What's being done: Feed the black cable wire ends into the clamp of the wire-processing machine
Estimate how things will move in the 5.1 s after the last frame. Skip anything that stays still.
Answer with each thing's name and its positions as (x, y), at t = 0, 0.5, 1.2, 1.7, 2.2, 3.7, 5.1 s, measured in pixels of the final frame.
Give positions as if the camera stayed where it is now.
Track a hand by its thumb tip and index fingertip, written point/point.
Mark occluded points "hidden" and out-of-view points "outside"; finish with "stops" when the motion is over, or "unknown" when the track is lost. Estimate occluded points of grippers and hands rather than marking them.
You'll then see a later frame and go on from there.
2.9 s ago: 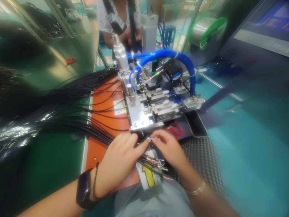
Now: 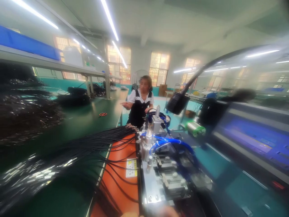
bundle of black cables: hidden hidden (106, 203) (109, 200) (110, 200) (113, 202) (100, 203)

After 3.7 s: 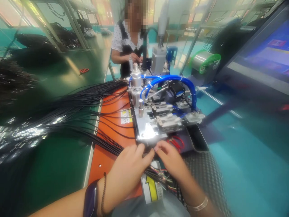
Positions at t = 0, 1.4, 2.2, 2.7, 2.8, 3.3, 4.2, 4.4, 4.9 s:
bundle of black cables: (106, 143) (97, 145) (103, 144) (101, 146) (101, 149) (98, 145) (104, 143) stops
left hand: (139, 161)/(153, 150) (139, 166)/(140, 163) (132, 164)/(139, 159) (136, 167)/(149, 154) (138, 170)/(150, 157) (140, 159)/(143, 161) (143, 160)/(152, 153) (145, 160)/(153, 153) (145, 163)/(153, 154)
right hand: (155, 147)/(156, 151) (158, 170)/(151, 165) (150, 172)/(142, 166) (161, 159)/(156, 160) (161, 162)/(156, 163) (153, 163)/(149, 162) (154, 153)/(154, 158) (156, 152)/(155, 157) (155, 150)/(157, 155)

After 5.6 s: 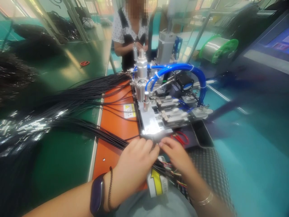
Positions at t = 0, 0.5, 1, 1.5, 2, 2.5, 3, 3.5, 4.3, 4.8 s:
left hand: (149, 157)/(158, 147) (146, 154)/(151, 153) (137, 168)/(144, 154) (138, 156)/(146, 148) (144, 160)/(150, 155) (145, 157)/(148, 155) (144, 157)/(152, 151) (147, 153)/(159, 146) (145, 152)/(155, 146) (144, 153)/(158, 145)
right hand: (159, 143)/(160, 147) (160, 141)/(160, 145) (160, 161)/(153, 158) (160, 159)/(152, 159) (162, 154)/(162, 154) (158, 151)/(157, 151) (157, 149)/(152, 150) (163, 145)/(161, 149) (162, 148)/(162, 149) (161, 143)/(161, 146)

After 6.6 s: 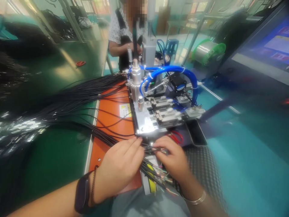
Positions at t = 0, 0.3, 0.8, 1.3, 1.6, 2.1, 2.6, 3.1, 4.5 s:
left hand: (139, 154)/(143, 149) (144, 161)/(144, 156) (141, 158)/(152, 144) (141, 157)/(150, 145) (140, 155)/(145, 149) (138, 155)/(143, 149) (138, 154)/(144, 147) (141, 154)/(153, 146) (139, 155)/(153, 145)
right hand: (155, 149)/(152, 148) (152, 148)/(151, 148) (155, 147)/(155, 147) (146, 153)/(147, 157) (156, 147)/(156, 144) (154, 148)/(152, 151) (152, 145)/(151, 145) (156, 145)/(155, 149) (156, 143)/(156, 146)

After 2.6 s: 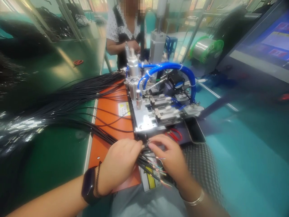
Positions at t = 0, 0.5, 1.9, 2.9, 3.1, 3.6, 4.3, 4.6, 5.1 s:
left hand: (136, 152)/(143, 145) (140, 152)/(151, 144) (138, 153)/(152, 143) (134, 161)/(139, 151) (134, 162)/(141, 146) (131, 155)/(138, 150) (141, 154)/(142, 155) (138, 152)/(147, 143) (138, 149)/(140, 152)
right hand: (151, 143)/(149, 143) (155, 143)/(154, 147) (155, 141)/(154, 144) (154, 142)/(153, 144) (158, 140)/(155, 138) (149, 166)/(142, 161) (145, 147)/(142, 147) (149, 147)/(149, 148) (152, 152)/(149, 152)

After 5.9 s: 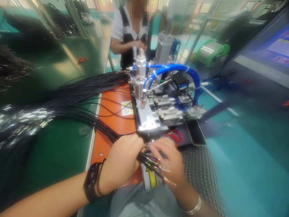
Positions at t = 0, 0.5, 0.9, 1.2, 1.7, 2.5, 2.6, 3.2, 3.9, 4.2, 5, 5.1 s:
left hand: (139, 147)/(140, 153) (137, 148)/(149, 143) (143, 148)/(153, 142) (140, 149)/(153, 142) (141, 151)/(153, 142) (134, 158)/(142, 144) (135, 157)/(142, 144) (139, 151)/(142, 148) (142, 150)/(143, 148) (142, 149)/(143, 148) (143, 149)/(154, 142) (143, 150)/(154, 142)
right hand: (150, 147)/(148, 150) (156, 141)/(157, 147) (157, 142)/(156, 146) (157, 142)/(157, 145) (156, 138)/(155, 140) (158, 146)/(155, 142) (157, 157)/(151, 155) (153, 146)/(150, 145) (151, 152)/(146, 151) (154, 145)/(151, 148) (157, 143)/(156, 146) (157, 142)/(156, 146)

